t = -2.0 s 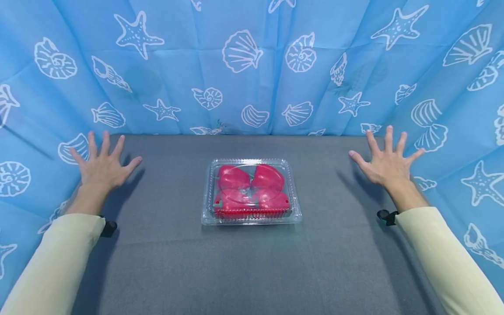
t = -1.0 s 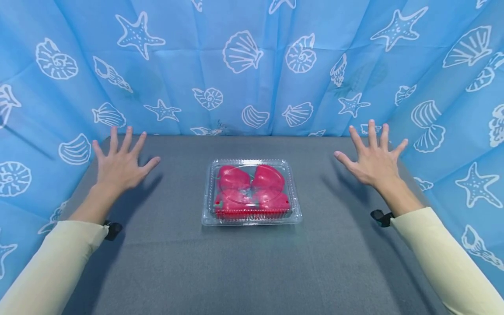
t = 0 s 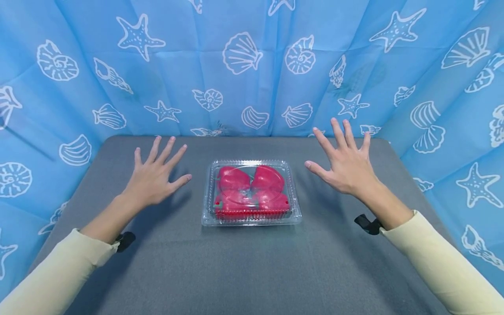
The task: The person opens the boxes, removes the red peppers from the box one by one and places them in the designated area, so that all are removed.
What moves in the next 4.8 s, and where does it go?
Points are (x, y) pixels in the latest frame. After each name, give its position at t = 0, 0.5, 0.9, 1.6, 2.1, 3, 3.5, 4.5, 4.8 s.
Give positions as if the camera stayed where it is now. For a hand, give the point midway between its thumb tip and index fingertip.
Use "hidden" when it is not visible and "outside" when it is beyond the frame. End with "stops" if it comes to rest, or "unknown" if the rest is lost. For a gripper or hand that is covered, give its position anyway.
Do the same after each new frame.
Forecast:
left hand: (193, 162) (206, 176) (212, 187) (211, 188) (210, 192) (213, 200) (215, 205) stops
right hand: (316, 146) (294, 165) (279, 187) (260, 211) (249, 223) (242, 233) (242, 230) (235, 226) (235, 227)

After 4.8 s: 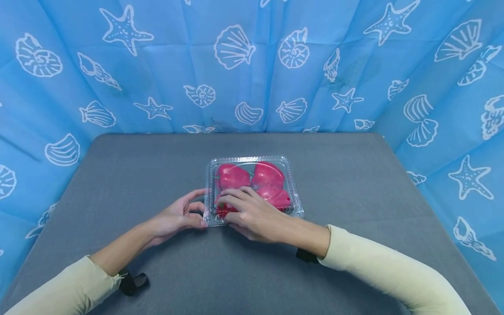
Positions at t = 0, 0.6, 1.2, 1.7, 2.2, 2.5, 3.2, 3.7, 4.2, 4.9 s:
right hand: (230, 226) (232, 227) (230, 225) (230, 223) (232, 225) (228, 224) (248, 211) (267, 206) (278, 202) (281, 203)

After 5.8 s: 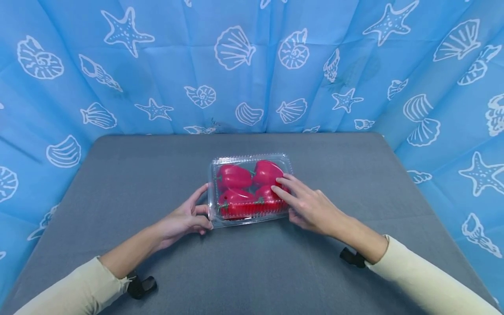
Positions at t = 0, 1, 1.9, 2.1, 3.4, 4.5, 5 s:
clear plastic clamshell box: (254, 190) (253, 190) (254, 189) (254, 187) (253, 176) (253, 170) (255, 179)
right hand: (284, 205) (283, 206) (286, 200) (289, 190) (299, 131) (296, 123) (295, 138)

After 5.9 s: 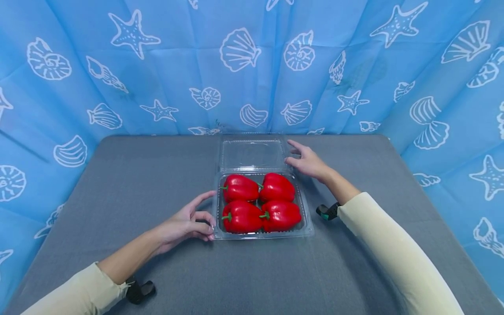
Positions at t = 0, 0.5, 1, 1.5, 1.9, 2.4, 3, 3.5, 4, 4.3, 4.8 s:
right hand: (292, 150) (292, 154) (291, 170) (289, 196) (285, 206) (282, 214) stops

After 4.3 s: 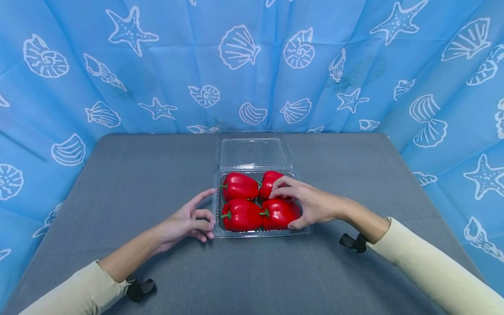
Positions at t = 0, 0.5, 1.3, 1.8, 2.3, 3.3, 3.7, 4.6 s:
red bell pepper: (280, 214) (281, 214) (282, 214) (282, 214) (282, 212) (281, 211) (284, 211) (307, 164)
right hand: (284, 215) (284, 214) (284, 212) (284, 212) (284, 210) (285, 204) (290, 204) (316, 160)

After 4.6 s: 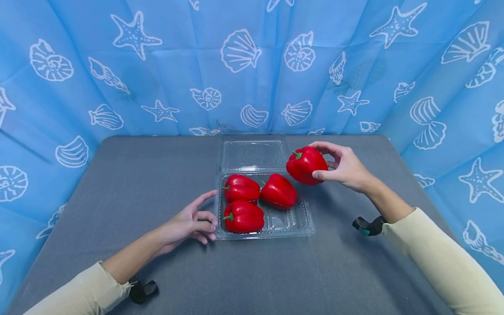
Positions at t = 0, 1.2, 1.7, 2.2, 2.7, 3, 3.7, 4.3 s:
red bell pepper: (307, 165) (347, 154) (350, 159) stops
right hand: (317, 161) (356, 147) (360, 153) (362, 152) (338, 146) (315, 157) (290, 181) (281, 186)

